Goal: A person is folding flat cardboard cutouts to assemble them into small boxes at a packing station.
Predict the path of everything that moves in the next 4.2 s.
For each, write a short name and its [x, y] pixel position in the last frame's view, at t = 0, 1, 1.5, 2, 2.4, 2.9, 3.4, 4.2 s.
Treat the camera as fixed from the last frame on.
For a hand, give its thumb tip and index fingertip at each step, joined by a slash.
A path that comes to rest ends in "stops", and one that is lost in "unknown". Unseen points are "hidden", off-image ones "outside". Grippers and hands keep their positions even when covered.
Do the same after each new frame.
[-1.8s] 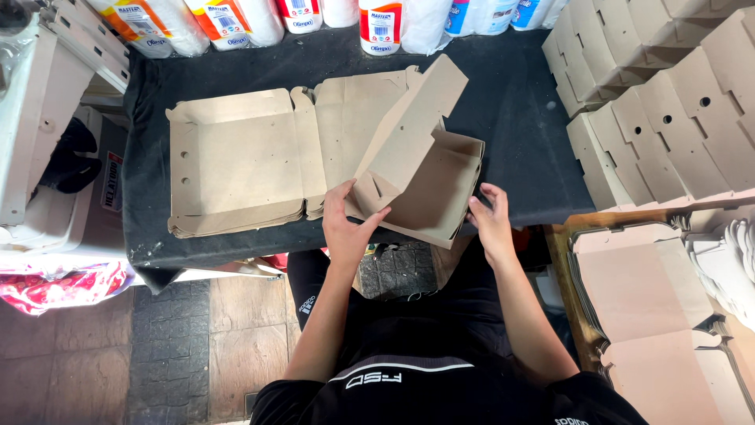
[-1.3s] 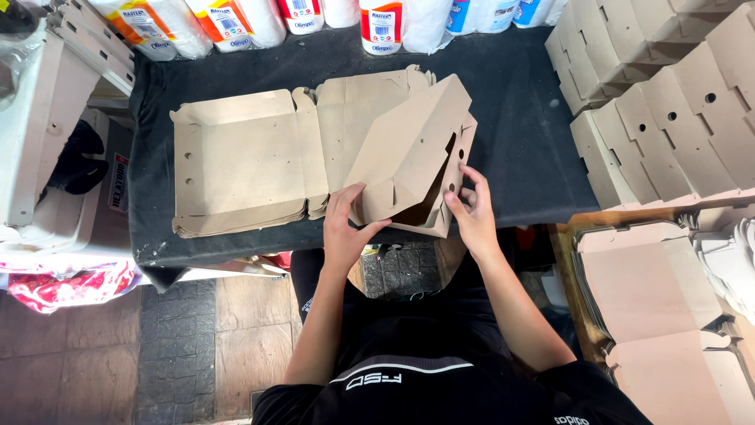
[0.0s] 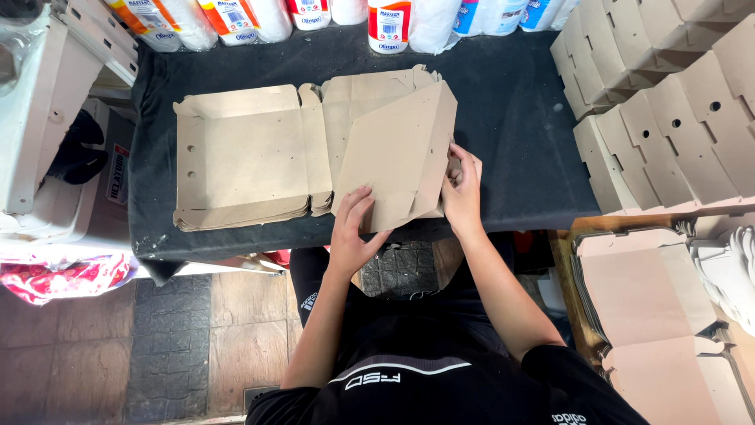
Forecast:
brown cardboard box: [398, 157] [412, 194] [456, 188] [531, 114] [529, 87] [525, 71] stops
left hand: [392, 229]/[374, 198] [384, 237]/[386, 219] [391, 211]/[418, 192] [427, 200]/[428, 174] [420, 200]/[422, 186] [413, 200]/[417, 190] [413, 197]/[414, 185] [403, 178]/[404, 177]
right hand: [439, 167]/[451, 144] [513, 170]/[478, 172] [529, 208]/[516, 202] [531, 176]/[537, 180] [505, 124]/[517, 139] [506, 105]/[514, 115] [469, 146]/[466, 142] [457, 178]/[449, 163]

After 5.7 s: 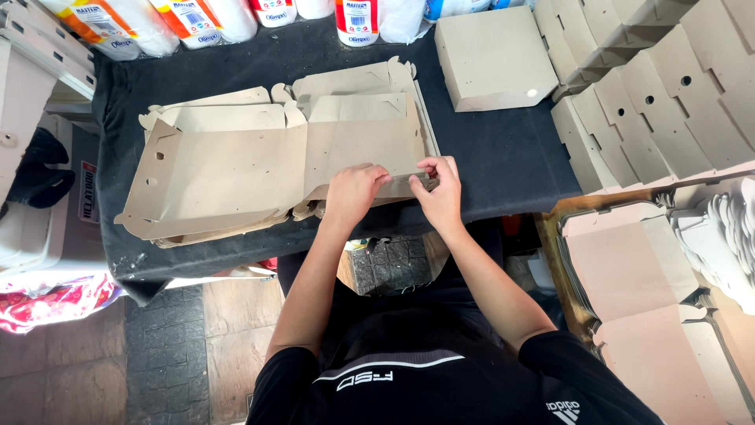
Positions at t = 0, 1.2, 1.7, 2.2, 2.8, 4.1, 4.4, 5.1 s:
brown cardboard box: [289, 165] [291, 165] [304, 183] [310, 189] [315, 180] [361, 153] stops
left hand: [387, 178]/[385, 180] [383, 199]/[383, 200] [386, 235]/[387, 235] [392, 240]/[394, 240] [397, 224]/[399, 223] [347, 245]/[343, 211] [311, 228]/[310, 225] [334, 208]/[330, 212]
right hand: [412, 177]/[420, 167] [423, 174]/[428, 165] [439, 131]/[439, 120] [437, 135]/[435, 135] [460, 123]/[446, 123] [410, 180]/[423, 159] [404, 173]/[408, 157] [380, 184]/[391, 167]

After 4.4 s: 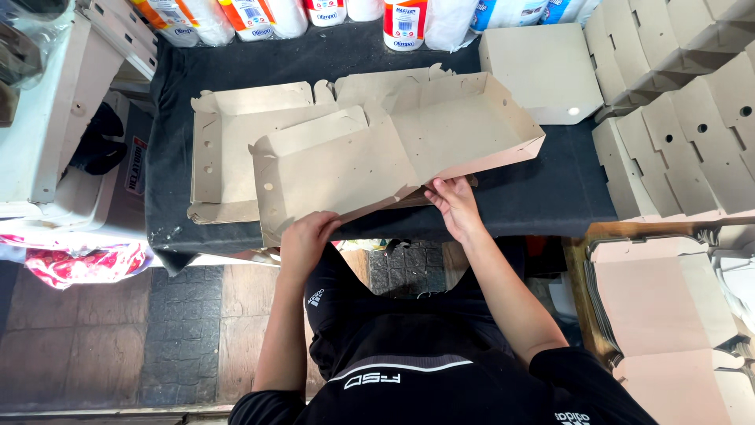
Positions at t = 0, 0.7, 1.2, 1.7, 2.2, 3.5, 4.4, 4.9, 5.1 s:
brown cardboard box: [399, 153] [400, 156] [401, 153] [407, 140] [415, 144] [433, 143] [444, 145] stops
left hand: [339, 223]/[338, 220] [364, 206]/[360, 209] [377, 197]/[374, 193] [333, 188]/[301, 181] [379, 195]/[362, 167] [425, 209]/[413, 168] [426, 216]/[417, 182] [424, 220]/[416, 191] [418, 220]/[408, 193]
right hand: [435, 180]/[441, 165] [410, 188]/[422, 172] [415, 187]/[427, 173] [429, 188]/[428, 180] [436, 205]/[425, 219] [425, 218]/[437, 214] [438, 205]/[437, 200] [433, 207]/[433, 201] [427, 211]/[426, 203]

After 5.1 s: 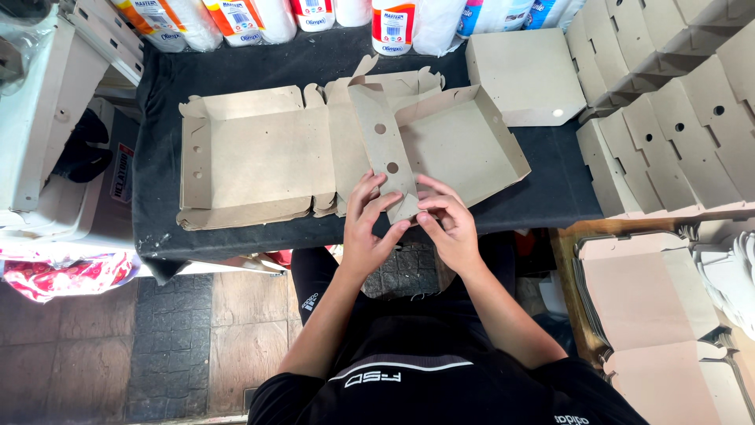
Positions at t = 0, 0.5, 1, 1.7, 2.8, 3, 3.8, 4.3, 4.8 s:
brown cardboard box: [432, 148] [423, 162] [422, 170] [446, 192] [449, 192] [449, 192] [442, 193] [435, 199] [432, 188]
left hand: [409, 220]/[399, 194] [379, 166]/[351, 135] [368, 165]/[338, 127] [420, 204]/[389, 158] [419, 198]/[378, 142] [420, 199]/[380, 142] [395, 193]/[353, 139] [379, 218]/[342, 162] [332, 231]/[287, 184]
right hand: [418, 212]/[417, 204] [385, 249]/[385, 237] [382, 262]/[377, 259] [426, 153]/[424, 108] [406, 152]/[408, 139] [407, 151]/[412, 142] [417, 142]/[421, 126] [422, 137]/[413, 132] [451, 120]/[437, 111]

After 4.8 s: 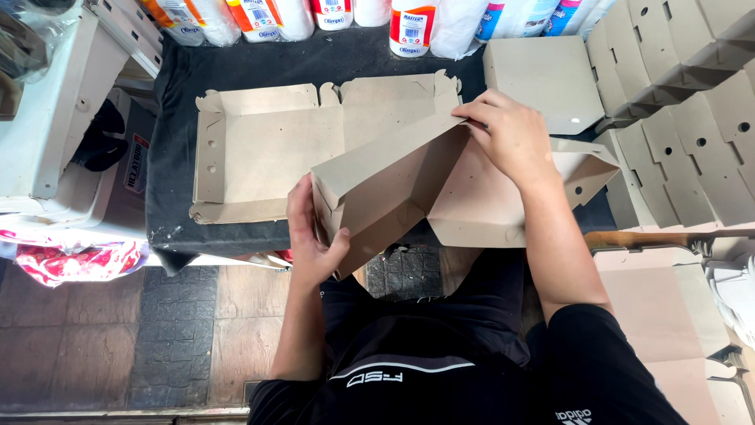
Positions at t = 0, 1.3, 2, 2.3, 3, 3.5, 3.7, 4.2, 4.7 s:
left hand: [345, 230]/[303, 181] [346, 200]/[354, 175] [348, 204]/[314, 167] [346, 217]/[317, 178] [362, 222]/[337, 188] [367, 217]/[338, 188] [364, 214]/[335, 185] [340, 202]/[314, 174] [334, 195]/[293, 163]
right hand: [470, 123]/[456, 114] [453, 146]/[437, 141] [444, 164]/[431, 145] [441, 152]/[430, 133] [437, 147]/[431, 119] [437, 140]/[433, 124] [439, 141]/[436, 123] [518, 137]/[527, 104] [569, 193]/[570, 155]

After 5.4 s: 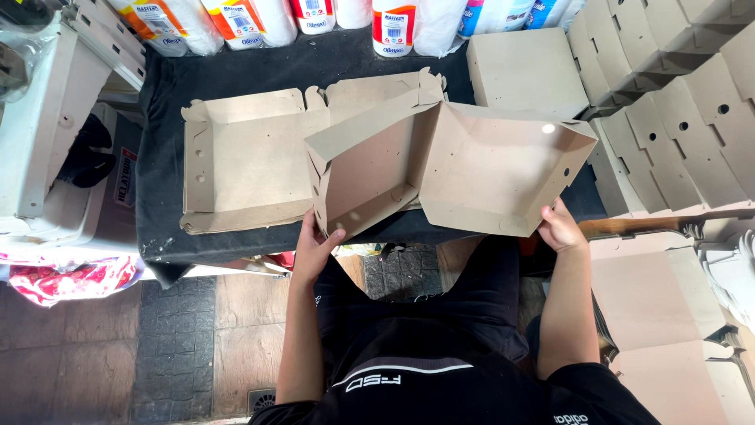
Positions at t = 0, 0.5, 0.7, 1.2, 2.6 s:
brown cardboard box: [442, 168] [444, 162] [442, 162] [440, 159] [476, 104]
left hand: [348, 231]/[327, 202] [395, 236]/[353, 185] [411, 231]/[372, 182] [409, 224]/[400, 189] [439, 199]/[409, 161]
right hand: [540, 204]/[537, 177] [490, 221]/[514, 170] [446, 229]/[481, 172] [420, 239]/[461, 176] [490, 167]/[496, 169]

